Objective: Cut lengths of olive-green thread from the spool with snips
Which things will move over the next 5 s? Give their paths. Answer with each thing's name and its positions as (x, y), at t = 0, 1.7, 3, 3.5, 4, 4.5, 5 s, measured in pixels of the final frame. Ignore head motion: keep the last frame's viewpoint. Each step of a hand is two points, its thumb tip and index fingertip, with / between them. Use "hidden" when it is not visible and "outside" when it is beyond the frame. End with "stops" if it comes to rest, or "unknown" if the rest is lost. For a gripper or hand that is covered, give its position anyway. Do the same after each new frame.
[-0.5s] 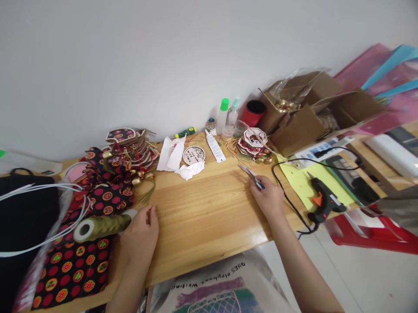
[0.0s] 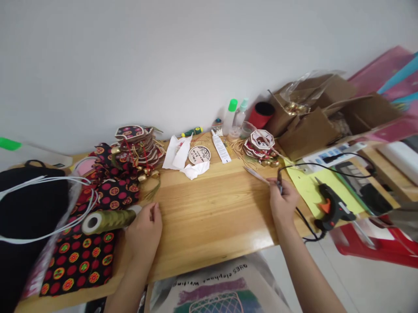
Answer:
blue-handled thread snips: (280, 182) hidden (174, 223) (169, 221) stops

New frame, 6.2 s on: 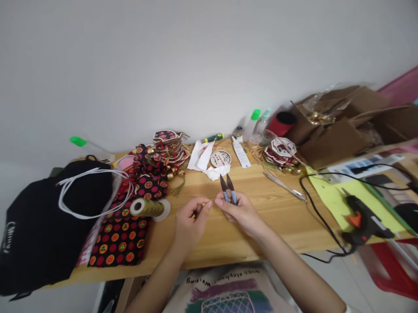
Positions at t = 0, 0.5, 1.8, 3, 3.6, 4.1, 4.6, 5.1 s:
blue-handled thread snips: (228, 190) (240, 194) (284, 189) (287, 187) (291, 187) (291, 187) (286, 185) (293, 183)
olive-green thread strand: (214, 202) (218, 201) (226, 198) (225, 196) (226, 196) (226, 195) (225, 194) (179, 201)
left hand: (209, 204)/(210, 207) (207, 203)/(206, 205) (176, 206)/(173, 206) stops
right hand: (216, 200)/(218, 201) (229, 202)/(233, 206) (277, 192)/(282, 198) (275, 192)/(281, 197) (280, 188)/(287, 201) (277, 189)/(284, 198) (275, 186)/(285, 199) (285, 181)/(285, 195)

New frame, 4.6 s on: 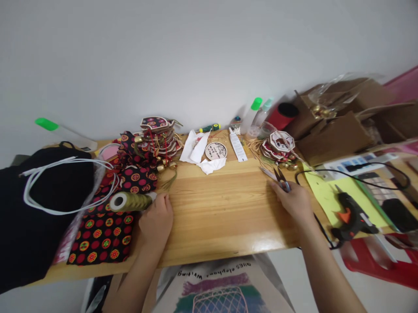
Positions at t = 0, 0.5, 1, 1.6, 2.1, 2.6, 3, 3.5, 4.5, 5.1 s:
blue-handled thread snips: (281, 181) (288, 180) (210, 215) (188, 213) (186, 213) (185, 215) (185, 215) (185, 216) (216, 201) (231, 198)
olive-green thread strand: (219, 189) (169, 195) (168, 194) (169, 194) (170, 194) (169, 194) (169, 194) (169, 195) (189, 207) (210, 207)
left hand: (165, 198)/(162, 200) (164, 199)/(162, 200) (165, 198)/(164, 199) (165, 199)/(166, 200) (165, 200)/(167, 200) (165, 200)/(167, 200) (165, 200)/(167, 200) (165, 200)/(167, 200) (181, 213)/(185, 214) (200, 214)/(203, 214)
right hand: (270, 182)/(279, 194) (282, 177)/(280, 191) (205, 199)/(207, 215) (183, 196)/(182, 213) (181, 197)/(180, 212) (180, 197)/(180, 213) (180, 198)/(181, 213) (179, 199)/(180, 213) (204, 205)/(203, 208) (217, 206)/(219, 210)

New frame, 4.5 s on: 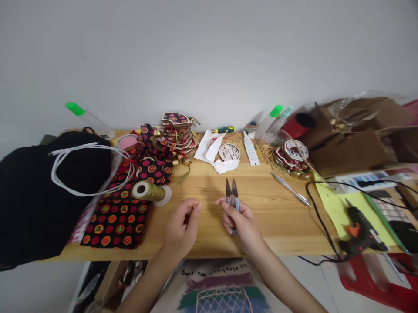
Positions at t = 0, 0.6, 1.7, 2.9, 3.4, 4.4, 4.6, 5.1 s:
blue-handled thread snips: (233, 200) (246, 198) (292, 193) (295, 192) (311, 193) (199, 217) (197, 213) (196, 213)
olive-green thread strand: (204, 203) (224, 205) (231, 194) (230, 194) (182, 193) stops
left hand: (198, 207)/(199, 209) (215, 210)/(216, 212) (178, 195)/(177, 196) (180, 196)/(179, 197) stops
right hand: (222, 202)/(217, 205) (233, 204)/(232, 209) (283, 196)/(284, 199) (285, 195)/(286, 198) (302, 195)/(297, 197) (191, 199)/(193, 217) (190, 195)/(190, 212) (188, 194)/(191, 211)

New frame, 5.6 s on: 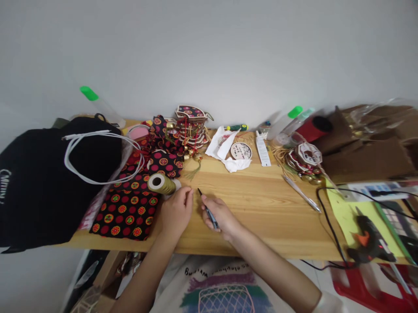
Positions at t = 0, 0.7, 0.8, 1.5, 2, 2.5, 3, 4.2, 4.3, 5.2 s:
blue-handled thread snips: (208, 210) (230, 206) (236, 202) (249, 202) (254, 202) (247, 205) (282, 203) (299, 203) stops
olive-green thread strand: (193, 189) (206, 201) (215, 206) (230, 210) (231, 209) (229, 213) (236, 201) (239, 196) stops
left hand: (190, 192)/(191, 193) (203, 204)/(202, 206) (208, 207)/(208, 209) (222, 214)/(222, 216) (219, 213)/(219, 215) (223, 215)/(222, 217) (204, 203)/(201, 204) (187, 195)/(184, 195) stops
right hand: (200, 192)/(203, 207) (226, 204)/(219, 210) (227, 205)/(224, 208) (240, 208)/(237, 210) (243, 206)/(240, 210) (236, 210)/(235, 216) (271, 202)/(268, 205) (294, 200)/(293, 204) stops

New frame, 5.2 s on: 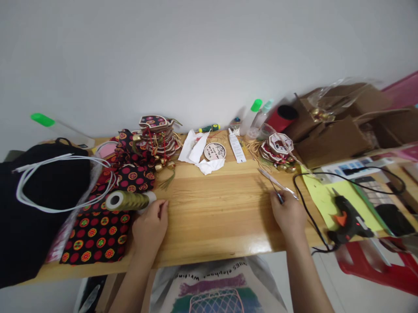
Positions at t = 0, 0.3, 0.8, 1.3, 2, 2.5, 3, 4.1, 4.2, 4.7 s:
blue-handled thread snips: (279, 195) (281, 192) (290, 193) (191, 230) (178, 222) stops
olive-green thread strand: (218, 197) (218, 197) (168, 200) (168, 200) (167, 200) (168, 200) (167, 200) (167, 199) (167, 199) (163, 201)
right hand: (273, 193)/(274, 195) (276, 194)/(276, 194) (290, 191)/(277, 195) (185, 212)/(185, 231) (171, 202)/(174, 221) stops

